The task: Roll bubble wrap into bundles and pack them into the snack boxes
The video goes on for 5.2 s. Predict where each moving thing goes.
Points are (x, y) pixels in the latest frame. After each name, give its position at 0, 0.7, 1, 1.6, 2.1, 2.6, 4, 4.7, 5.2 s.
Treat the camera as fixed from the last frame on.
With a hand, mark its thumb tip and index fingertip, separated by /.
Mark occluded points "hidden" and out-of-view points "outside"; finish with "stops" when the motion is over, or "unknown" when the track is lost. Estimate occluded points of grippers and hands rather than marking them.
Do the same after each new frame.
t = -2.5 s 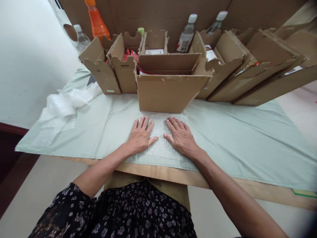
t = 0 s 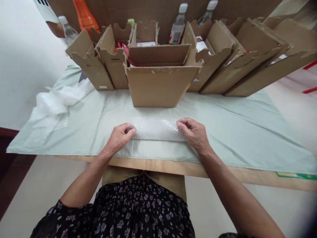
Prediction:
left hand: (135, 130)/(134, 133) (133, 124)/(131, 128) (132, 122)/(132, 127) (133, 122)/(132, 124) (144, 131)/(147, 124) (145, 135)/(147, 125) (135, 135)/(140, 127) (140, 132)/(152, 128) (151, 166)/(156, 149)
right hand: (178, 123)/(177, 125) (177, 123)/(175, 119) (178, 123)/(176, 118) (179, 124)/(178, 118) (167, 130)/(164, 123) (180, 129)/(179, 122) (174, 128)/(174, 130) (164, 159)/(157, 151) (159, 152)/(158, 154)

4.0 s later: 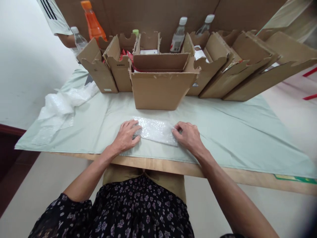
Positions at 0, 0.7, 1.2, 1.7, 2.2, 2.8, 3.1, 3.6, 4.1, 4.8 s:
left hand: (137, 135)/(141, 128) (142, 133)/(153, 129) (151, 165)/(157, 149) (146, 143)/(150, 143) (148, 142)/(151, 135) (147, 148)/(151, 137) (148, 146)/(151, 145) (148, 139)/(151, 137) (149, 137)/(152, 136) (151, 141)/(154, 138)
right hand: (174, 129)/(174, 131) (164, 158)/(158, 151) (159, 151)/(158, 154) (163, 146)/(162, 143) (162, 150)/(161, 145) (157, 146)/(155, 145) (158, 144)/(156, 144) (163, 140)/(161, 138) (159, 145)/(157, 139) (162, 144)/(160, 138)

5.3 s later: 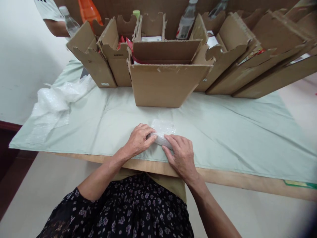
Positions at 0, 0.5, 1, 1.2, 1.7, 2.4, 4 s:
left hand: (155, 135)/(156, 135) (152, 135)/(153, 137) (150, 134)/(154, 134) (154, 138)/(155, 134) (155, 142)/(157, 135) (155, 142)/(157, 136) (158, 136)/(161, 130)
right hand: (165, 144)/(163, 136) (163, 143)/(161, 140) (162, 144)/(160, 140) (163, 143)/(161, 140) (164, 143)/(162, 140) (164, 144)/(163, 139) (167, 134)/(164, 132)

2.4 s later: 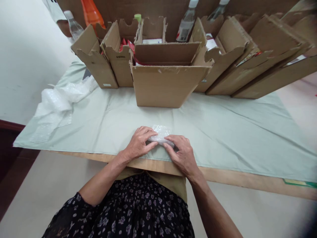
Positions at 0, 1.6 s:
bubble wrap sheet: (160, 136) (159, 129)
left hand: (156, 141)/(158, 136) (159, 135)/(162, 129)
right hand: (165, 143)/(163, 139) (168, 132)/(165, 131)

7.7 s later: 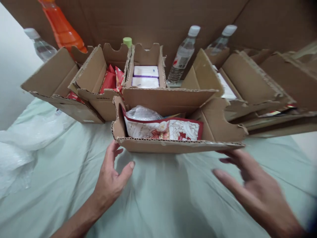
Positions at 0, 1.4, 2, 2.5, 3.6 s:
cardboard box with red-and-white snack bag: (173, 126) (163, 149) (162, 131) (173, 121) (174, 82)
left hand: (130, 159)/(121, 140) (159, 227)/(134, 184) (180, 226)/(158, 186) (210, 214)/(189, 169) (171, 212)/(178, 194)

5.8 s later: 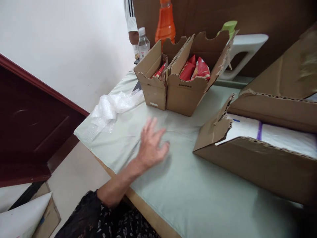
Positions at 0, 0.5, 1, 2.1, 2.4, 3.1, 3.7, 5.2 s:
bubble wrap sheet: (128, 100) (124, 105) (180, 173) (180, 173) (184, 182) (198, 197) (194, 189) (215, 209)
left hand: (165, 142)/(166, 129) (131, 127)/(131, 122) outside (173, 168)/(180, 159) (175, 187)/(179, 178) (194, 208)/(202, 186) (172, 194)/(174, 167) (170, 181)/(167, 182)

